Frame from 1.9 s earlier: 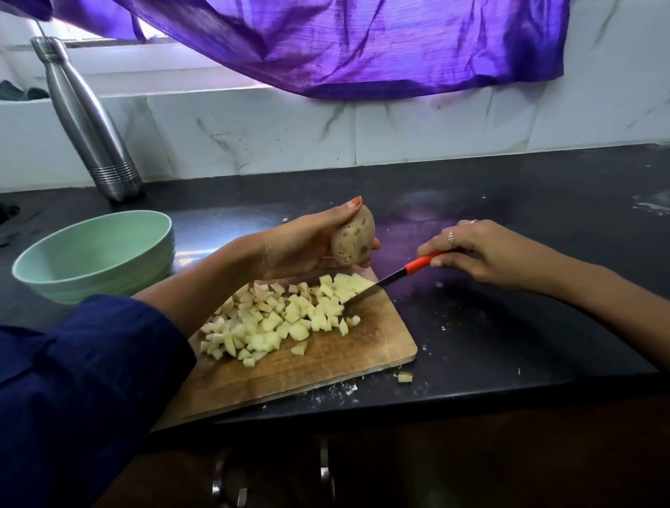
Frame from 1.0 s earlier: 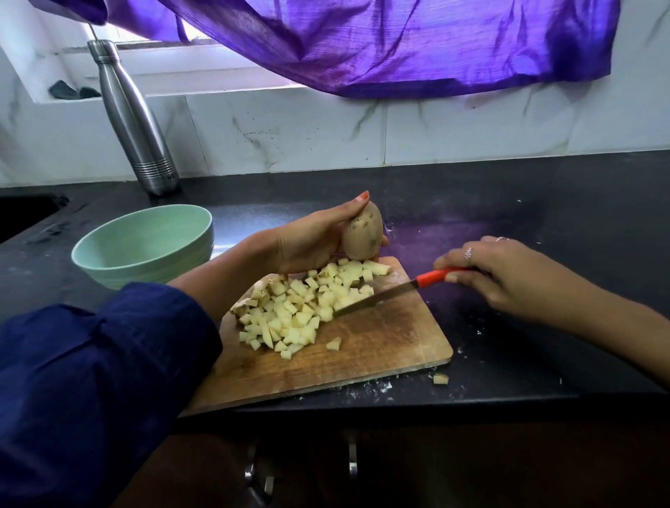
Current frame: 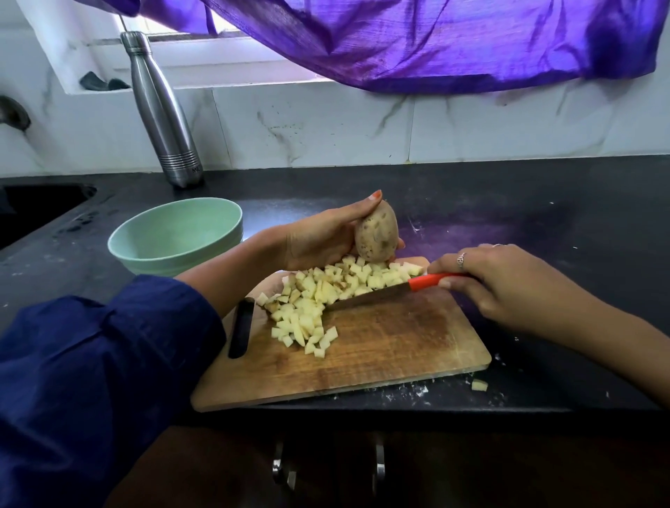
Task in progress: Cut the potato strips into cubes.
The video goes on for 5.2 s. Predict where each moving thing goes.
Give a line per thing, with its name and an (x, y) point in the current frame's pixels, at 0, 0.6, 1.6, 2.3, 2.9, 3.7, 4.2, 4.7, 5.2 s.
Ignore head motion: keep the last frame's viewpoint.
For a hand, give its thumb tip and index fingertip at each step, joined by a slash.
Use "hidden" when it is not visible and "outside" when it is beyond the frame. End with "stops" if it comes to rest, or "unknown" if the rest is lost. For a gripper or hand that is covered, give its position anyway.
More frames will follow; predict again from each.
orange-handled knife: (407, 285) (444, 294) (414, 327) (388, 297) (365, 328) (501, 319) (549, 335) (516, 362) (490, 376)
unpeeled potato half: (377, 231) (377, 230) (353, 232) (342, 234) (348, 238) (345, 224) (385, 323) (415, 313) (412, 334)
pile of diced potato: (325, 295) (325, 295) (318, 298) (314, 289) (301, 299) (328, 327) outside stops
left hand: (377, 198)/(401, 246) (382, 195)/(401, 244) (353, 198)/(375, 238) (347, 200)/(365, 241) (346, 207)/(368, 244) (363, 193)/(350, 240) (411, 271)/(404, 331) (425, 267)/(392, 286) (401, 347)/(399, 285)
right hand: (438, 279)/(414, 271) (481, 298)/(458, 289) (452, 320)/(424, 315) (417, 294)/(397, 291) (395, 327)/(373, 319) (542, 341)/(529, 343) (586, 361)/(575, 373) (522, 401)/(514, 407) (511, 398)/(486, 402)

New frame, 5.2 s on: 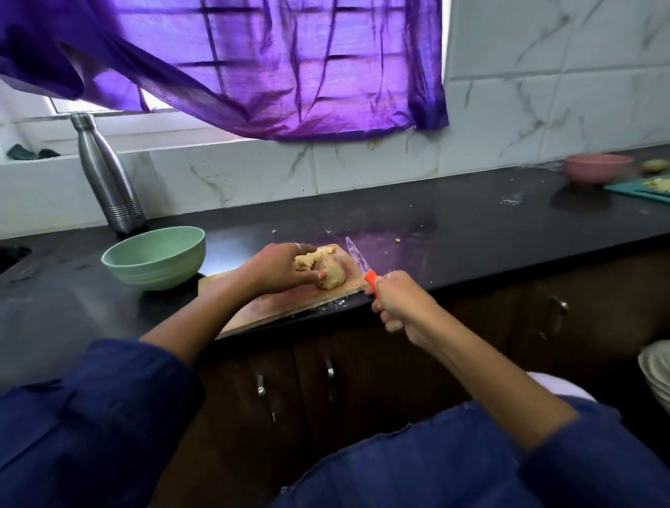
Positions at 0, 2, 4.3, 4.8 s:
left hand: (324, 276)/(318, 250) (346, 276)/(331, 261) (345, 279)/(330, 252) (346, 279)/(330, 255)
right hand: (379, 281)/(369, 288) (355, 265)/(346, 251) unknown

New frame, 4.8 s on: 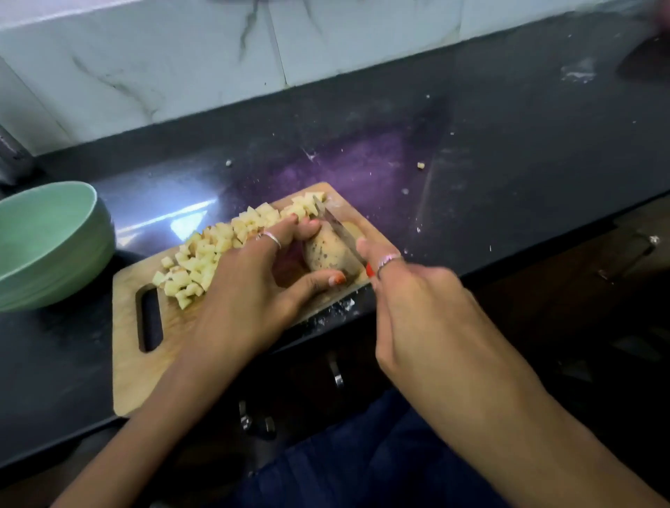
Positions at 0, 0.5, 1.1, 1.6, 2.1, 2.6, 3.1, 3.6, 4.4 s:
orange-handled knife: hidden (365, 264) (370, 253) (348, 242) (362, 280) (370, 280) (370, 258) (358, 270) (347, 266)
left hand: (357, 277)/(321, 219) (355, 271)/(324, 221) (347, 273)/(327, 220) (347, 274)/(325, 223) (348, 271)/(325, 219) (344, 270)/(319, 220) (341, 272)/(323, 212) (341, 280)/(317, 213) (339, 272)/(313, 217)

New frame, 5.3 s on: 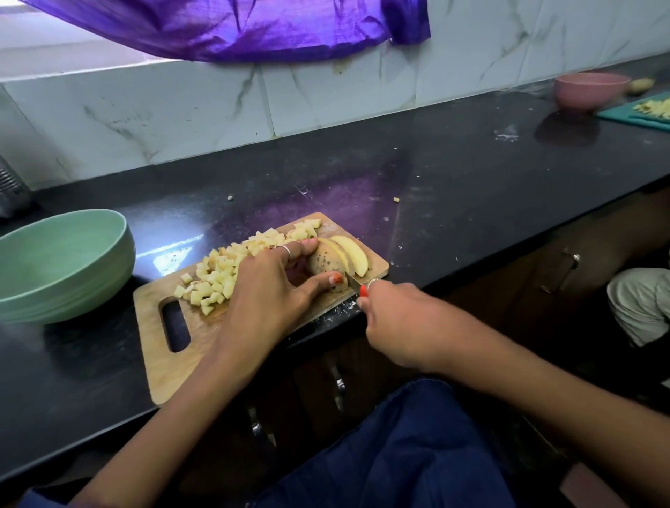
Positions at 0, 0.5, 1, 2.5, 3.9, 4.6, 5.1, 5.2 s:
orange-handled knife: (360, 288) (362, 276) (367, 270) (393, 289) (365, 314) (348, 289) stops
unpeeled potato half: (327, 261) (327, 262) (325, 260) (325, 271) (321, 282) stops
left hand: (342, 276)/(316, 235) (345, 279)/(319, 235) (351, 277)/(323, 243) (310, 262)/(322, 240) (336, 300)/(319, 247) (338, 297)/(306, 245) stops
right hand: (359, 309)/(366, 309) (360, 291)/(368, 288) (367, 271)/(383, 297) (389, 290)/(413, 324) (372, 304)/(362, 353) (348, 278)/(356, 321) (338, 288)/(355, 323) (346, 289)/(362, 326)

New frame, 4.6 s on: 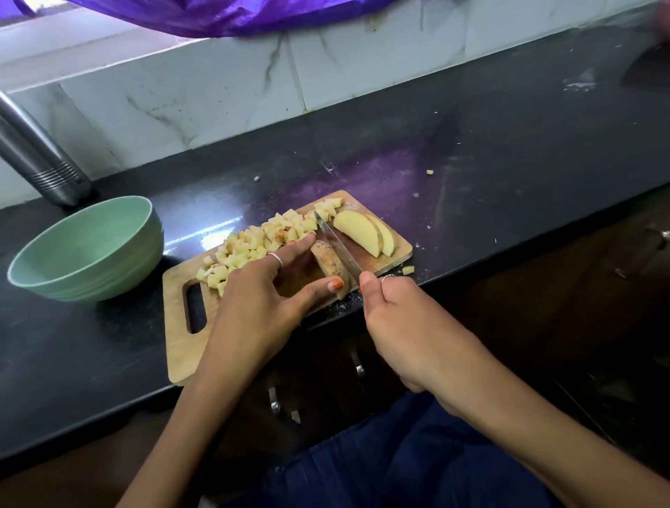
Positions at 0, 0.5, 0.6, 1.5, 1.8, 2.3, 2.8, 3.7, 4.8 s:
orange-handled knife: (358, 275) (355, 271) (359, 276) (374, 282) (366, 258) (354, 273) (356, 274) (353, 269) (354, 279)
left hand: (344, 285)/(318, 227) (345, 281)/(319, 228) (344, 283)/(320, 228) (336, 283)/(313, 230) (339, 274)/(315, 221) (342, 276)/(318, 231) (342, 272)/(319, 230) stops
right hand: (359, 264)/(365, 310) (350, 274)/(365, 312) (358, 275)/(373, 315) (373, 287)/(379, 289) (365, 254)/(380, 300) (352, 266)/(366, 313) (353, 269)/(368, 317) (343, 273)/(357, 301) (346, 283)/(362, 313)

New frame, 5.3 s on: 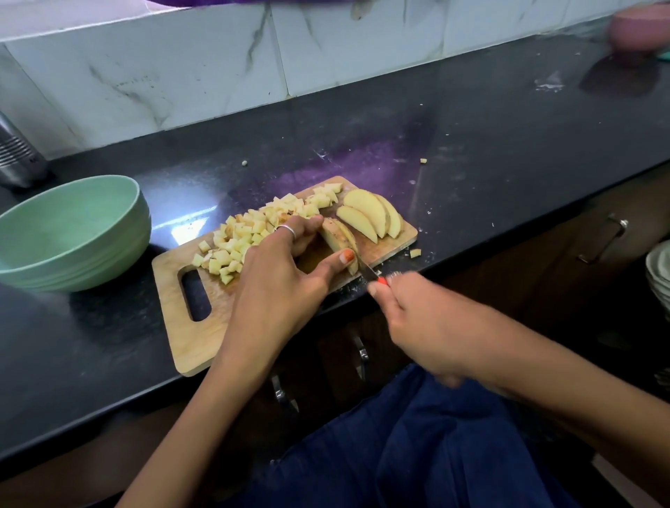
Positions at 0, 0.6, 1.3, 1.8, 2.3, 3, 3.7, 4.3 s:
orange-handled knife: (377, 278) (370, 269) (387, 274) (369, 258) (384, 256) (388, 277) (373, 278) (382, 277)
left hand: (350, 253)/(328, 215) (350, 254)/(326, 228) (351, 255)/(334, 217) (359, 259)/(339, 213) (345, 267)/(324, 237) (352, 264)/(327, 229) (350, 266)/(327, 229) (346, 265)/(326, 229)
right hand: (375, 281)/(386, 295) (367, 291)/(375, 288) (382, 272)/(409, 314) (365, 270)/(368, 281) (389, 259)/(395, 252) (389, 274)/(397, 324) (369, 279)/(375, 315) (377, 303)/(376, 286)

